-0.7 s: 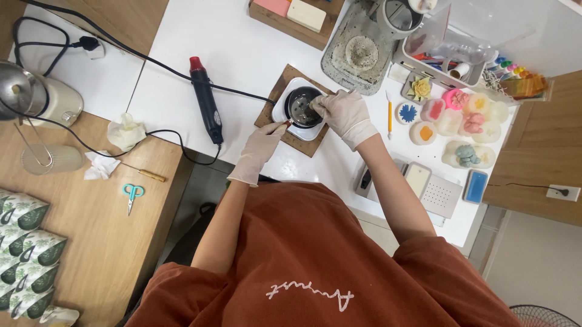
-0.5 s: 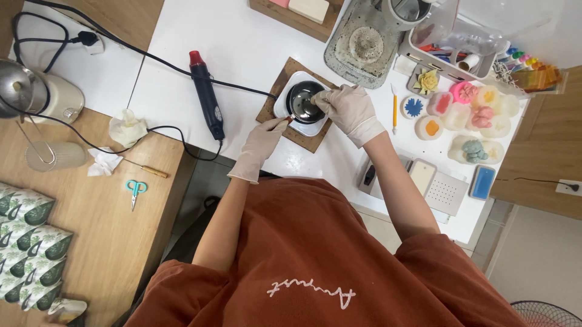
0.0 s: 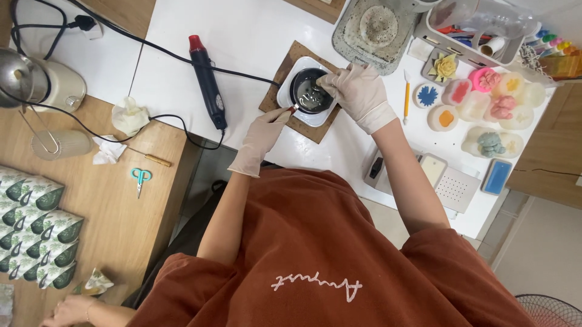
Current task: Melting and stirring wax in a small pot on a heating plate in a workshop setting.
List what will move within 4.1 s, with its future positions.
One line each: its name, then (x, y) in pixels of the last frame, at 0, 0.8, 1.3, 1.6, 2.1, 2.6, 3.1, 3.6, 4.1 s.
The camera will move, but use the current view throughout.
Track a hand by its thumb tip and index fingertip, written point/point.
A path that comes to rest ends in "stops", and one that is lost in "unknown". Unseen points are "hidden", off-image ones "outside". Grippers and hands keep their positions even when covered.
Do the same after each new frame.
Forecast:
thin metal stirring spoon: (315, 88) (314, 82) (310, 91) (312, 92) (317, 96) (318, 100) (323, 101) stops
left hand: (288, 115)/(287, 111) (287, 115)/(287, 112) (288, 112)/(287, 110) (287, 113)/(286, 110) (290, 118)/(289, 117) (304, 126)/(304, 142) (310, 129)/(307, 143) stops
right hand: (324, 86)/(325, 83) (319, 79)/(327, 81) (321, 90)/(320, 87) (322, 92)/(322, 90) (323, 100)/(326, 94) (325, 101)/(329, 102) (330, 100)/(334, 100) (328, 96)/(332, 97) (331, 98)/(336, 100)

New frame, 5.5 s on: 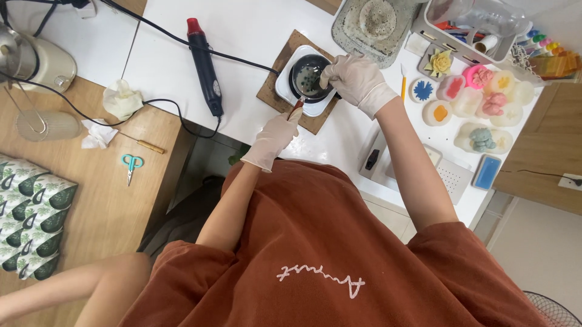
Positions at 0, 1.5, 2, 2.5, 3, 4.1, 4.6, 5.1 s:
thin metal stirring spoon: (319, 82) (312, 76) (315, 75) (315, 76) (320, 77) (308, 62) (303, 70) (317, 72)
left hand: (300, 109)/(294, 127) (299, 107)/(293, 126) (300, 108)/(293, 128) (299, 109)/(292, 129) (300, 108)/(293, 128) (298, 120)/(292, 128) (301, 115)/(293, 134) (299, 116)/(289, 139)
right hand: (334, 78)/(325, 82) (319, 73)/(322, 70) (322, 72)/(325, 71) (323, 73)/(327, 71) (323, 70)/(329, 73) (304, 55)/(322, 62) (305, 61)/(317, 72) (322, 70)/(332, 80)

